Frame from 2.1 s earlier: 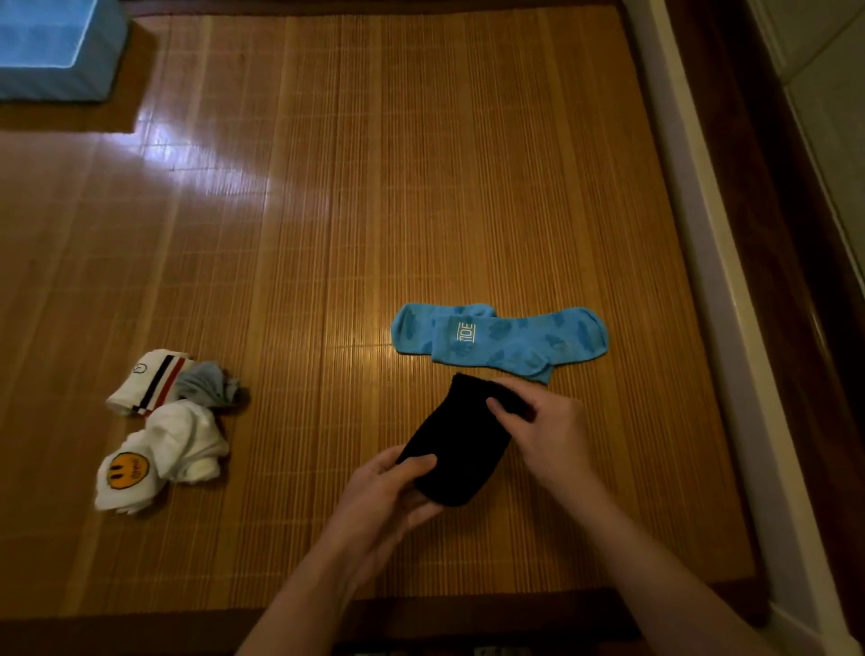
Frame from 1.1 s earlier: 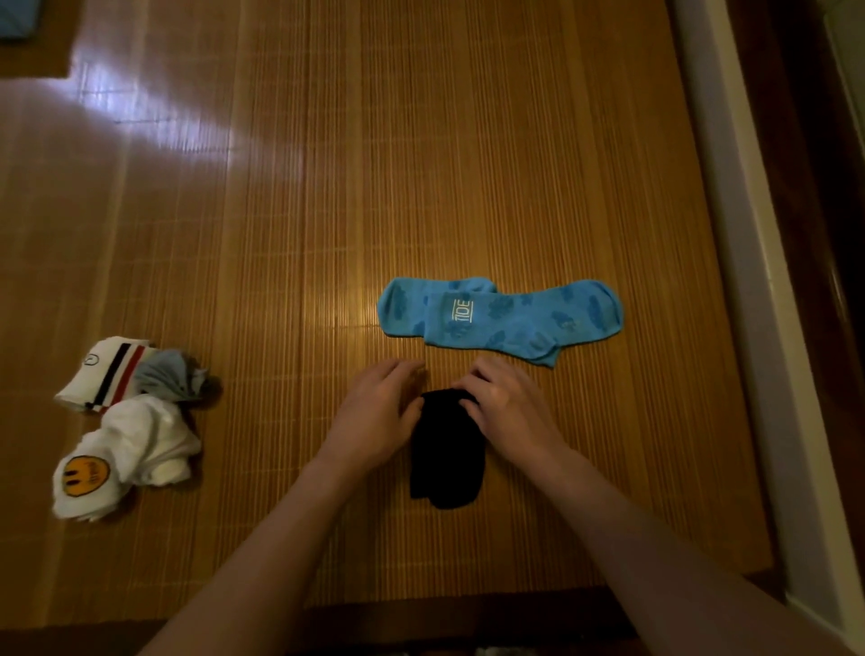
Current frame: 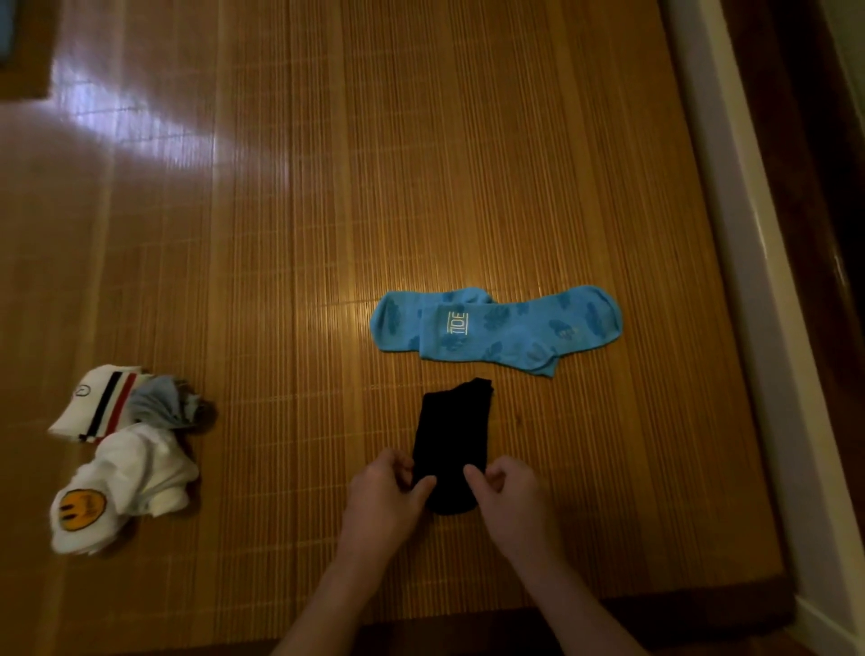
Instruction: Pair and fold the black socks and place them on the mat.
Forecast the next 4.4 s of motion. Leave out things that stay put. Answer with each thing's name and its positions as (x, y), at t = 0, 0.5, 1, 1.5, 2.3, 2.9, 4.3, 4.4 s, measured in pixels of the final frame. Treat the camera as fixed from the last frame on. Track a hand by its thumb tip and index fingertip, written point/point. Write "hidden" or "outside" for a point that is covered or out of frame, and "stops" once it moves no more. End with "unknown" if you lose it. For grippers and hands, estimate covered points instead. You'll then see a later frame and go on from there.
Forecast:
pair of black socks: (453, 444) (457, 449) (469, 457) (476, 456) (465, 460) (471, 467) (464, 483) (470, 485)
left hand: (432, 471)/(418, 461) (434, 472)/(429, 479) (436, 478)/(441, 475) (449, 483)/(451, 481) (453, 488)/(439, 487) (446, 430)/(436, 398) (450, 445)/(448, 439) (446, 448)/(444, 443)
right hand: (469, 465)/(481, 484) (475, 464)/(484, 494) (483, 465)/(478, 491) (496, 460)/(487, 484) (469, 496)/(482, 450) (482, 426)/(472, 377) (472, 442)/(472, 422) (473, 444)/(471, 426)

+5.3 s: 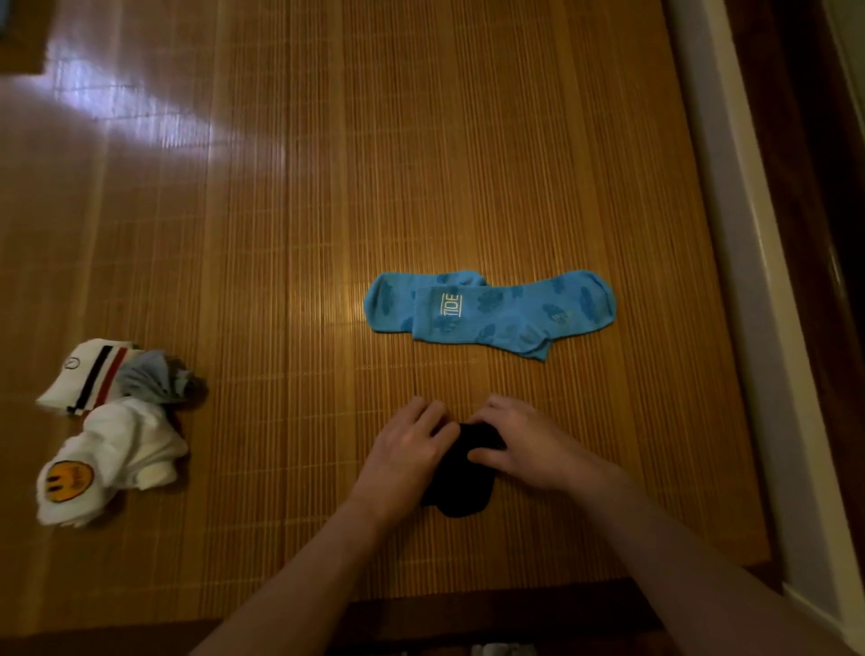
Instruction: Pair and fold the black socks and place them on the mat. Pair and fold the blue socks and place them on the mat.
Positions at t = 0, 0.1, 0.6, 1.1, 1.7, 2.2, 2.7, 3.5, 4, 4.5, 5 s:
pair of black socks: (459, 473) (459, 476) (463, 479) (472, 479) (482, 489) (477, 492) (475, 501) (269, 466) (193, 500) (207, 478) (198, 425)
left hand: (450, 467)/(455, 434) (448, 464)/(455, 433) (451, 460)/(455, 426) (459, 481)/(466, 455) (455, 507)/(470, 478) (477, 507)/(484, 474) (469, 513)/(471, 477) (268, 477)/(263, 446) (166, 483)/(176, 466) (194, 482)/(192, 446) (69, 498)/(65, 473)
right hand: (466, 450)/(460, 424) (466, 450)/(462, 426) (479, 476)/(478, 453) (481, 474)/(476, 448) (474, 511)/(465, 462) (476, 502)/(467, 468) (474, 514)/(466, 486) (271, 468)/(262, 459) (191, 488)/(186, 487) (210, 476)/(202, 468) (199, 451)/(222, 412)

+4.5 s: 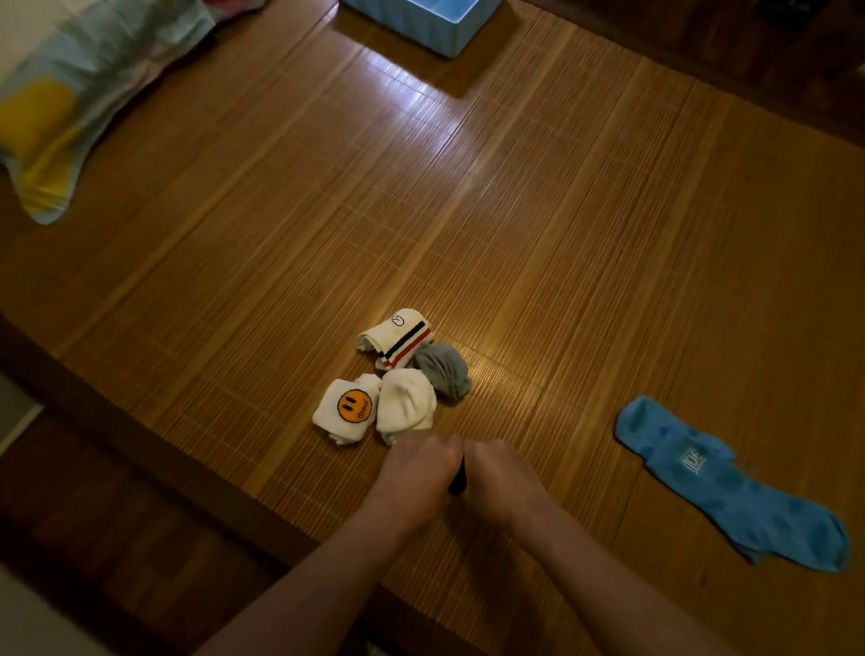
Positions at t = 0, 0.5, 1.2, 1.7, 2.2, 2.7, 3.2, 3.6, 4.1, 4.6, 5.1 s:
pair of black socks: (459, 477) (452, 423) (465, 421) stops
blue TIDE sock: (745, 506) (745, 506) (745, 506) (716, 516) (684, 547) (660, 536) (599, 532) (583, 510) (595, 496) (572, 513) (574, 502)
blue TIDE sock: (646, 426) (646, 426) (646, 426) (646, 426) (646, 426) (646, 426) (646, 426) (663, 499) (772, 511) (650, 532) (654, 521)
left hand: (450, 475)/(459, 444) (414, 445)/(419, 425) (469, 458)/(482, 443) (594, 503)/(605, 495) (679, 525)/(673, 532) (623, 464)/(632, 467) (536, 495)/(546, 495) (544, 462)/(551, 453) (616, 457)/(608, 437) (562, 490)/(565, 479) (543, 473)/(546, 460)
right hand: (459, 476)/(456, 466) (447, 446)/(471, 424) (548, 449)/(574, 434) (704, 521)/(716, 503) (689, 562)/(709, 562) (725, 602)/(710, 585) (703, 556)/(730, 556) (687, 542)/(700, 540) (801, 511)/(795, 501) (705, 574)/(727, 591) (667, 593)/(676, 587)

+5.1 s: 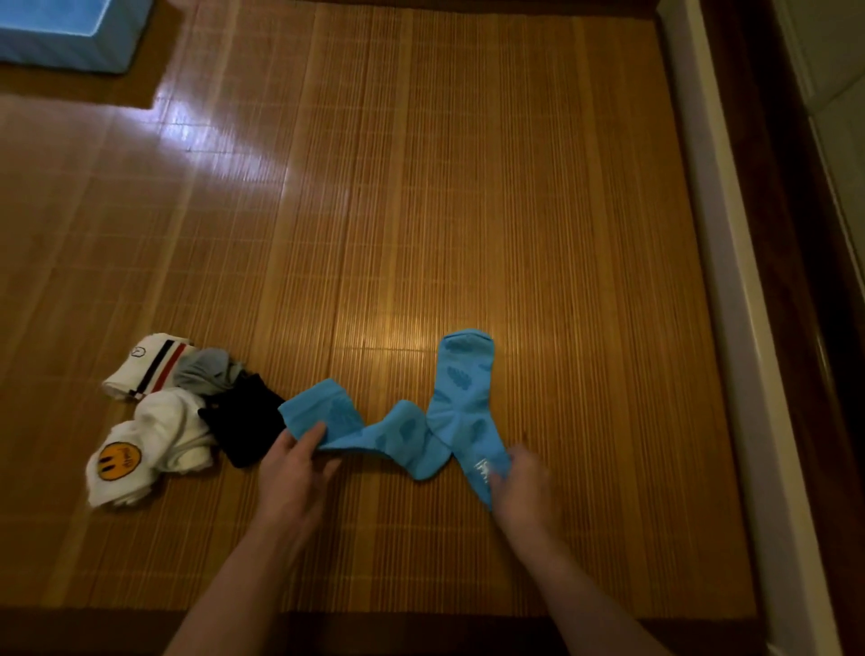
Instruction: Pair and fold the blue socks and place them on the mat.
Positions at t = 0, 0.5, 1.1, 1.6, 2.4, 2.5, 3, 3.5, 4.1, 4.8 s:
blue TIDE sock: (370, 436) (344, 375) (410, 291) (388, 286) (413, 384) (436, 388) (459, 427) (457, 423) (458, 424) (479, 393)
blue TIDE sock: (464, 413) (546, 351) (424, 418) (424, 353) (438, 364) (452, 383) (463, 423) (461, 423) (460, 425) (479, 392)
left hand: (322, 426)/(324, 413) (313, 342)/(330, 326) (390, 296)/(419, 282) (385, 307)/(421, 303) (432, 372)/(448, 357) (427, 408)/(437, 399) (381, 452)/(373, 452) (393, 440)/(383, 441) (385, 448)/(373, 451) (357, 418)/(368, 441)
right hand: (492, 467)/(501, 457) (558, 327)/(557, 304) (406, 391)/(384, 373) (417, 316)/(422, 300) (445, 299)/(458, 282) (489, 289)/(501, 279) (538, 394)/(555, 386) (526, 391)/(534, 388) (526, 391)/(534, 391) (527, 350)/(537, 333)

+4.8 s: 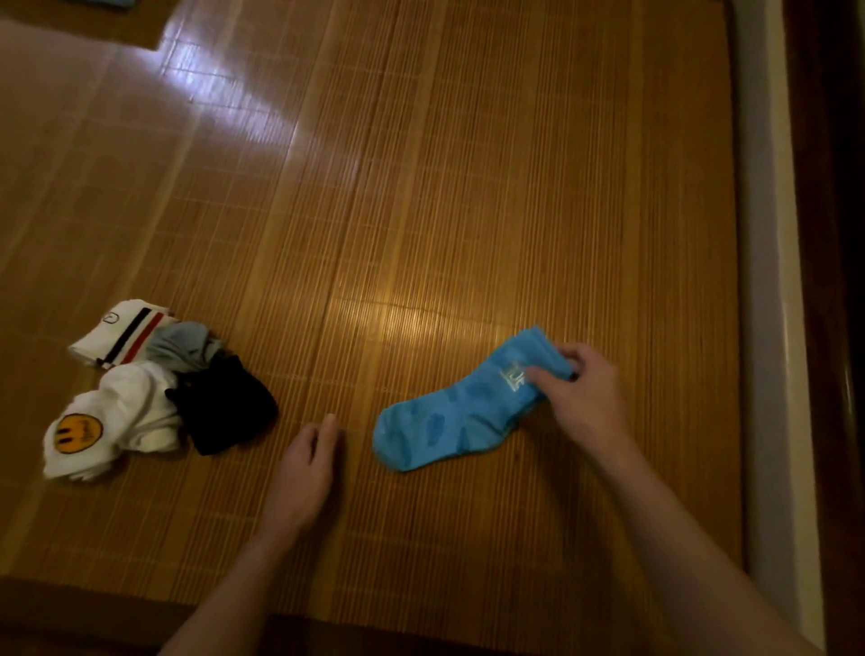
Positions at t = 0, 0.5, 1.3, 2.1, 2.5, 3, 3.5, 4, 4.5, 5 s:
blue TIDE sock: (470, 413) (511, 347) (421, 498) (466, 497) (444, 524) (419, 527) (431, 487) (435, 475) (417, 475) (407, 468)
blue TIDE sock: (473, 406) (511, 341) (430, 490) (467, 491) (444, 511) (421, 513) (431, 480) (435, 466) (416, 467) (407, 460)
left hand: (335, 418)/(347, 442) (358, 401)/(398, 419) (444, 542)/(449, 504) (461, 535)/(481, 515) (435, 505)/(471, 501) (421, 473)/(458, 475) (427, 505)/(434, 452) (398, 501)/(398, 457) (377, 518)/(383, 478) (341, 455)/(371, 444)
right hand: (531, 366)/(546, 348) (458, 425)/(453, 382) (448, 485)/(448, 459) (483, 416)/(476, 382) (475, 476)/(460, 441) (444, 530)/(407, 518) (453, 443)/(445, 430) (451, 448)/(439, 429) (423, 443)/(411, 426) (434, 427)/(412, 413)

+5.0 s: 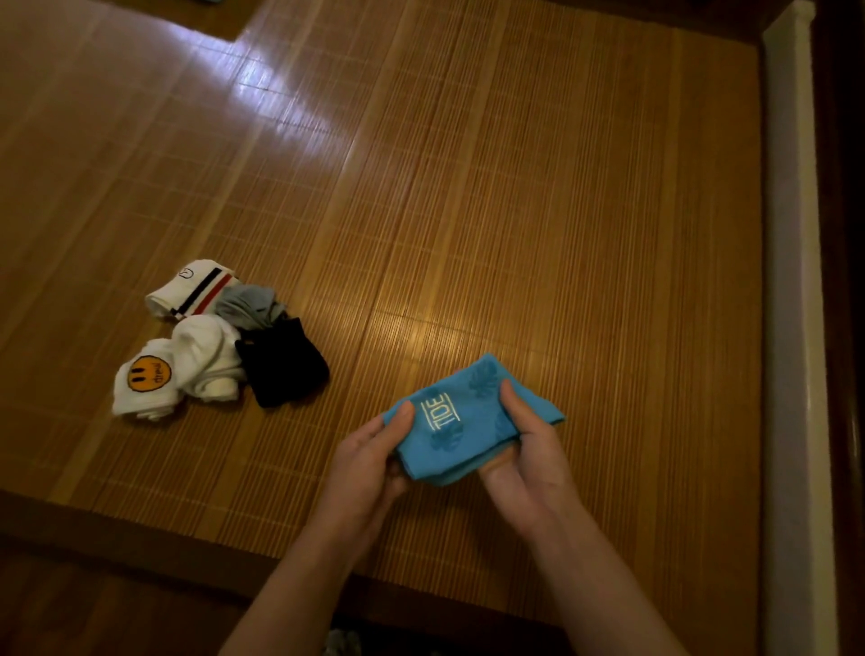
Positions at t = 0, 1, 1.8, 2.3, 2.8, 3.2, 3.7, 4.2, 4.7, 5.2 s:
blue TIDE sock: (466, 423) (480, 421) (490, 405) (499, 418) (478, 388) (489, 418) (494, 431) (509, 470) (507, 449) (495, 431)
blue TIDE sock: (466, 417) (480, 417) (490, 400) (500, 413) (478, 382) (489, 413) (495, 427) (510, 466) (508, 445) (496, 427)
left hand: (410, 404)/(430, 402) (435, 381)/(444, 371) (460, 403)/(462, 384) (483, 407)/(479, 399) (464, 388)/(465, 370) (477, 416)/(466, 393) (491, 439)/(471, 405) (508, 453)/(515, 438) (507, 459)/(507, 435) (442, 430)/(422, 398)
right hand: (496, 386)/(470, 378) (500, 375)/(485, 380) (552, 366)/(517, 369) (511, 402)/(500, 390) (503, 427)/(504, 396) (531, 403)/(533, 374) (517, 416)/(542, 378) (536, 399)/(509, 400) (530, 390)/(518, 378) (520, 425)/(538, 409)

